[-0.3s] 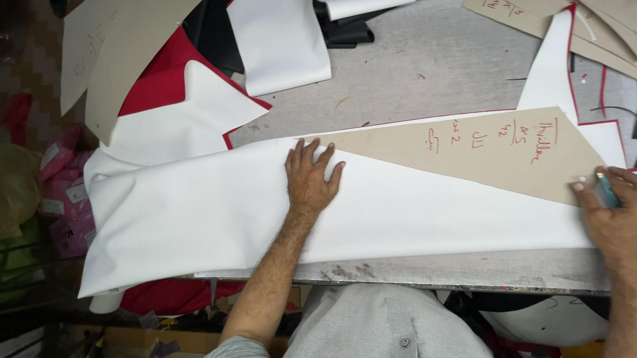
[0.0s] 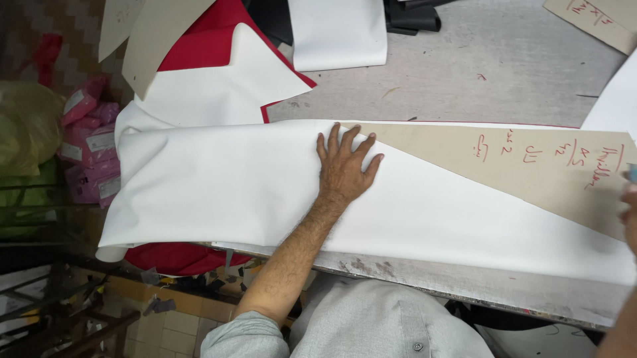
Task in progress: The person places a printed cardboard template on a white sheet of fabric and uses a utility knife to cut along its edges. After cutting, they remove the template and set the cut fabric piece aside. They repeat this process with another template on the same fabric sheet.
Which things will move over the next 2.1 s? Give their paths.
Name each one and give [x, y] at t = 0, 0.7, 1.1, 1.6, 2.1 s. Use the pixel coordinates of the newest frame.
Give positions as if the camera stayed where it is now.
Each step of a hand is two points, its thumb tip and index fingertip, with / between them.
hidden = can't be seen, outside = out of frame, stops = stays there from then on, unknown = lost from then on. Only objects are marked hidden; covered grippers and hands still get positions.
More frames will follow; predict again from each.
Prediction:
teal pen-like hand tool: [631, 175] [359, 119] [357, 117] [390, 122] [455, 126]
right hand: [609, 188]/[613, 181] [348, 119]/[349, 116] [344, 118]/[346, 116] [398, 124]/[392, 121] [468, 128]/[462, 125]

